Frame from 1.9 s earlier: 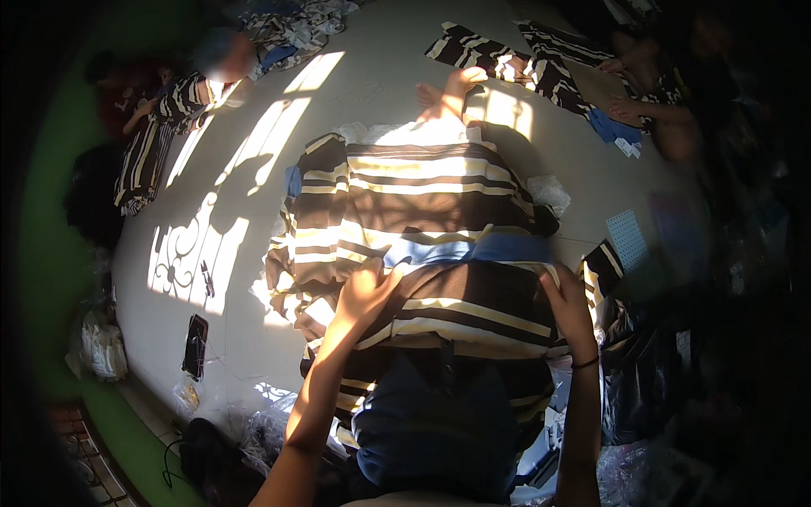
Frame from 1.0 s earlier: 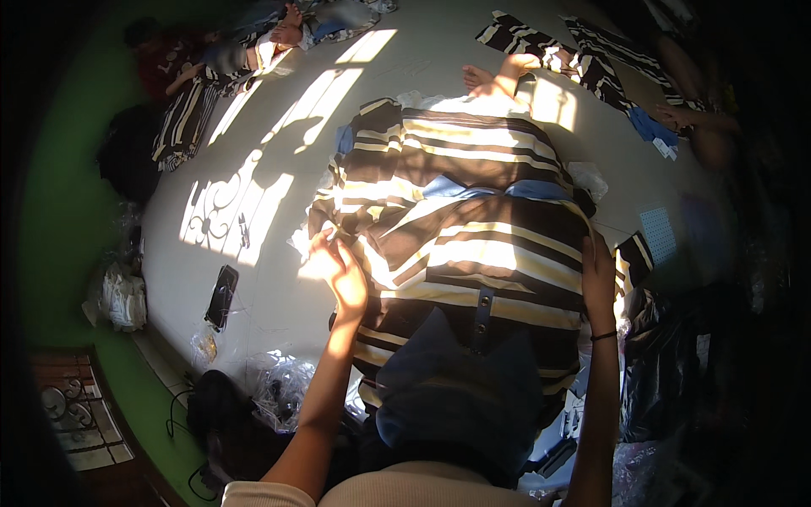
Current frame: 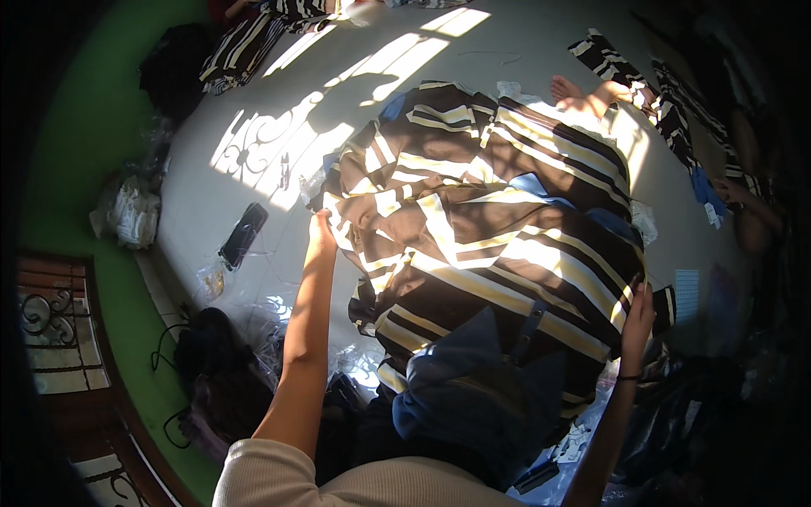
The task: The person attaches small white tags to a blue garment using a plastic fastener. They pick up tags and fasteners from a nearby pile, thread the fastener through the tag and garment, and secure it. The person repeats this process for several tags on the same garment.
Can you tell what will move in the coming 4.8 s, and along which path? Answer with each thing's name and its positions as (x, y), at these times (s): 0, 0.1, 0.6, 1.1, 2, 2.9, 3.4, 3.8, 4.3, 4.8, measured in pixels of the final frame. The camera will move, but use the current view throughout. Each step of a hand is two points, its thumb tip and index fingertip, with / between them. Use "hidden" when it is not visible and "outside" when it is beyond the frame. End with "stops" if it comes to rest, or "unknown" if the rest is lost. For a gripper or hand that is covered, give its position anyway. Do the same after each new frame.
brown striped shirt with blue collar: (501, 285) (499, 287) (501, 281) (515, 284) (525, 283) stops
left hand: (322, 208)/(329, 206) (306, 222)/(315, 219) (297, 232)/(295, 239) (402, 249)/(386, 218) (490, 402)/(523, 366) (507, 353)/(503, 349) (507, 337)/(504, 331) (510, 336)/(507, 330) (505, 315)/(505, 333) (500, 310)/(503, 332)
right hand: (639, 286)/(636, 281) (640, 286)/(636, 281) (639, 286)/(635, 279) (626, 309)/(652, 288) (552, 428)/(570, 413) (578, 480)/(590, 480) outside outside outside outside

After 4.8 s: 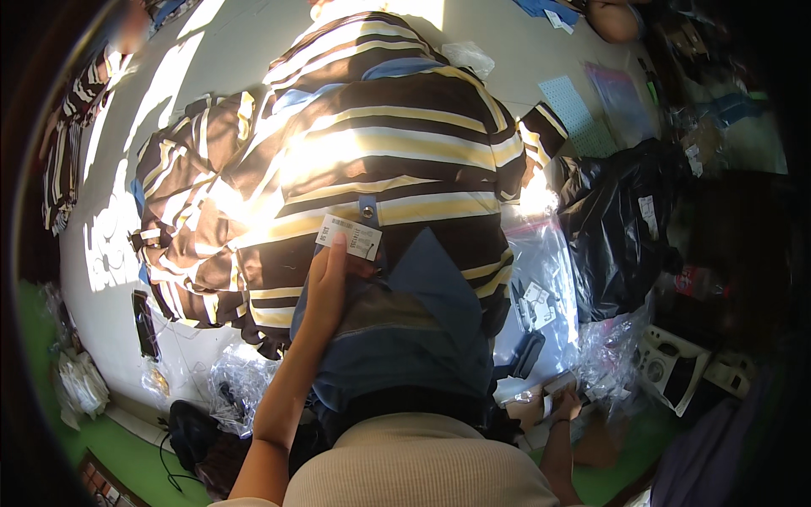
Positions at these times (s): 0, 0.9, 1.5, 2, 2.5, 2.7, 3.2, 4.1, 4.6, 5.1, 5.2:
small white barcode tag: (348, 237) (353, 237) (349, 236) (385, 223) (381, 224) (381, 222) (384, 224) (386, 222) (386, 220) (378, 219) (425, 212)
thin plastic tag fastener: hidden hidden hidden hidden (416, 272) (416, 269) (398, 272) (436, 237) (390, 237) (429, 227) (494, 222)
left hand: (338, 233)/(367, 250) (319, 235)/(364, 239) (331, 236)/(366, 243) (383, 243)/(367, 226) (407, 285)/(407, 263) (405, 280)/(407, 269) (394, 276)/(392, 270) (365, 237)/(357, 232) (380, 231)/(371, 230) (358, 246)/(355, 239) (356, 290)/(362, 283)
right hand: (565, 390)/(566, 389) (571, 384)/(565, 385) (565, 384)/(563, 392) (585, 332)/(583, 328) (423, 274)/(427, 262) (415, 275)/(420, 264) (408, 291)/(406, 280) (446, 248)/(450, 240) (398, 251)/(395, 235) (440, 240)/(445, 229) (499, 234)/(509, 224)

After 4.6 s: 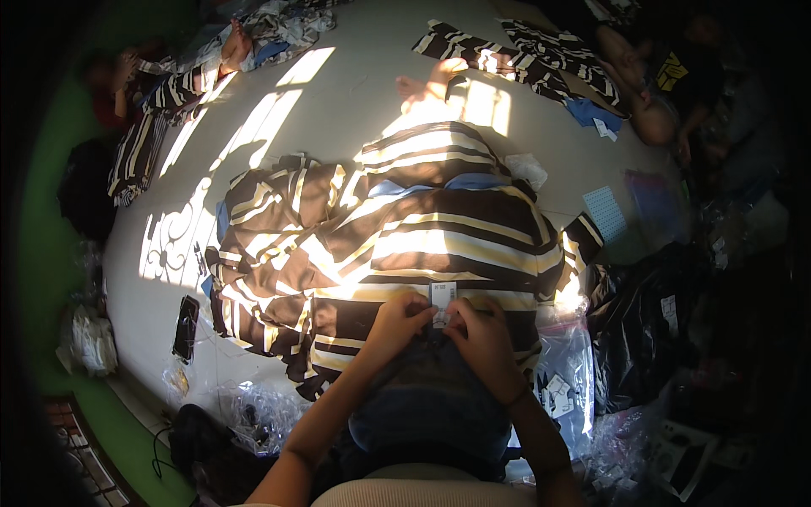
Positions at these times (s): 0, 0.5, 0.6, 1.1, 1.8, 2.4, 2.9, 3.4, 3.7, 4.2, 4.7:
small white barcode tag: (444, 303) (443, 300) (480, 300) hidden hidden (493, 367) (490, 368) (490, 369) (486, 364) (477, 370) (476, 373)
thin plastic tag fastener: (445, 317) (480, 312) (528, 313) (444, 394) (465, 379) (437, 399) (435, 409) (432, 407) (428, 406) stops
left hand: (436, 312)/(428, 309) (418, 319)/(416, 314) (410, 353)/(415, 350) (406, 417)/(412, 406) (421, 402)/(429, 402) (433, 411)/(436, 410) (434, 415)/(437, 410) (437, 417)/(440, 412) (433, 416)/(438, 414) (408, 417)/(408, 405) (422, 411)/(416, 395)
right hand: (449, 329)/(450, 316) (487, 324)/(492, 315) (531, 323)/(539, 315) (457, 400)/(456, 390) (475, 381)/(476, 374) (446, 405)/(445, 398) (444, 411)/(443, 405) (441, 413)/(440, 407) (437, 409)/(437, 403) stops

